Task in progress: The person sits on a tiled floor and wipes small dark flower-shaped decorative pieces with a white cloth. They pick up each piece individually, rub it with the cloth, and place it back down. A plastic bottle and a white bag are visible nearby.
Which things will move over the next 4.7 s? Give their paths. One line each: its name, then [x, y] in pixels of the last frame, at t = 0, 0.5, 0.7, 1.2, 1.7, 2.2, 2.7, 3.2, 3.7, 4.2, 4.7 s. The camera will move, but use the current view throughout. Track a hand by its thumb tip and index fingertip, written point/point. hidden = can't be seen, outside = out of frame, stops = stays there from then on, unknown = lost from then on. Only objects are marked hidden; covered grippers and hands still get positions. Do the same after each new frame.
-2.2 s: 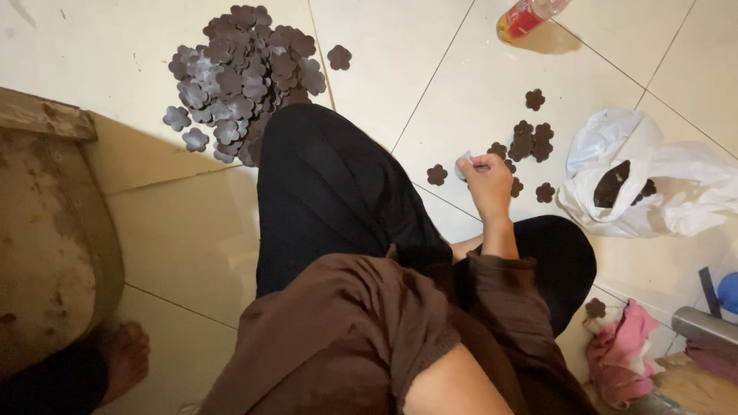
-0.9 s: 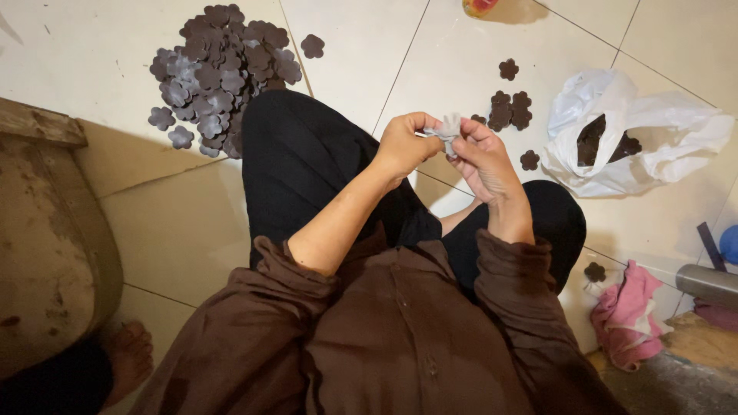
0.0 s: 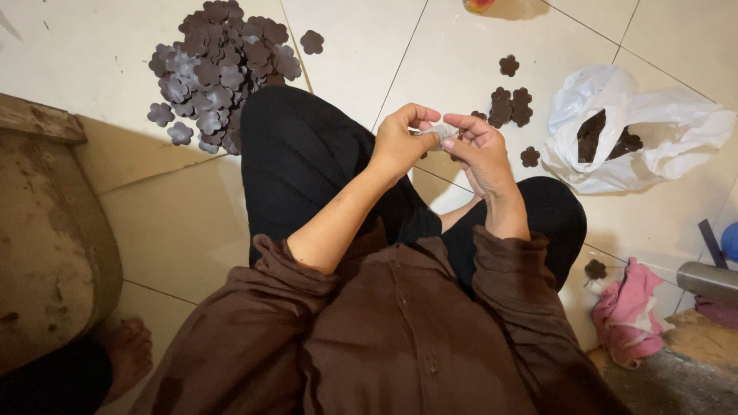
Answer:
small white cloth: [441, 133] [447, 127] [441, 127] [442, 121] [450, 120] [485, 105] [484, 77] [463, 43] [454, 42] [456, 33] [453, 34]
dark brown flower-shaped piece: [422, 150] [422, 150] [422, 150] [422, 150] [422, 150] [422, 150] [436, 102] [446, 67] stops
left hand: [438, 136]/[436, 121] [443, 136]/[433, 132] [440, 139]/[433, 135] [431, 129]/[430, 119] [440, 119]/[440, 119] [423, 140]/[424, 116] [437, 85]/[437, 79] [439, 35]/[441, 29] [440, 38]/[442, 32] [438, 36]/[443, 27] [439, 38]/[439, 22]
right hand: [446, 141]/[448, 120] [448, 127]/[452, 121] [446, 128]/[448, 122] [445, 128]/[443, 115] [449, 127]/[453, 116] [487, 108]/[489, 103] [485, 75]/[488, 72] [460, 47]/[464, 36] [454, 45]/[455, 34] [454, 38]/[454, 27] [451, 37]/[453, 29]

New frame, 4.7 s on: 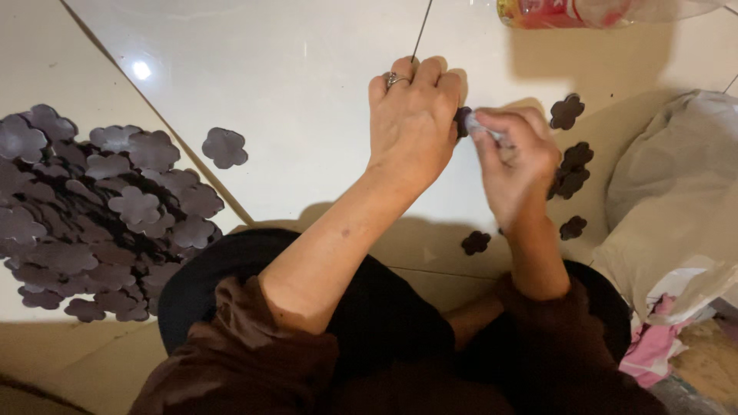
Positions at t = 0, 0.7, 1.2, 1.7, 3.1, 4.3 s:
small white cloth: [477, 124] [480, 141] [481, 147] [489, 141] [484, 140] [468, 127]
left hand: [449, 119]/[451, 98] [454, 116]/[459, 105] [448, 115]/[457, 98] [451, 121]/[458, 111] [452, 115]/[456, 114] [447, 122]/[438, 110]
right hand: [473, 128]/[477, 117] [474, 142]/[478, 132] [475, 146]/[476, 137] [485, 141]/[486, 129] [478, 139]/[483, 130] [467, 125]/[468, 113]

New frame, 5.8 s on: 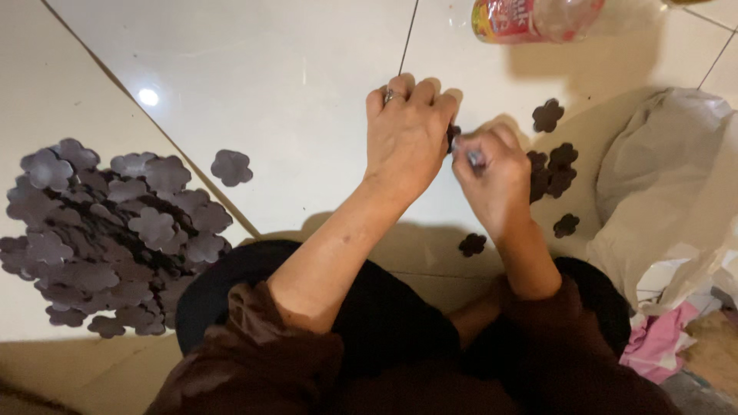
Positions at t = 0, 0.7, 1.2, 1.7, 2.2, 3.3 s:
small white cloth: [467, 151] [503, 127] [458, 169] [459, 169] [463, 140] [463, 136]
left hand: [440, 126]/[449, 110] [447, 122]/[441, 120] [441, 125]/[452, 106] [444, 132]/[450, 115] [438, 132]/[436, 121] [440, 128]/[435, 124]
right hand: [458, 150]/[462, 143] [489, 128]/[494, 122] [446, 160]/[451, 158] [447, 165]/[449, 163] [452, 143]/[457, 136] [461, 137]/[460, 129]

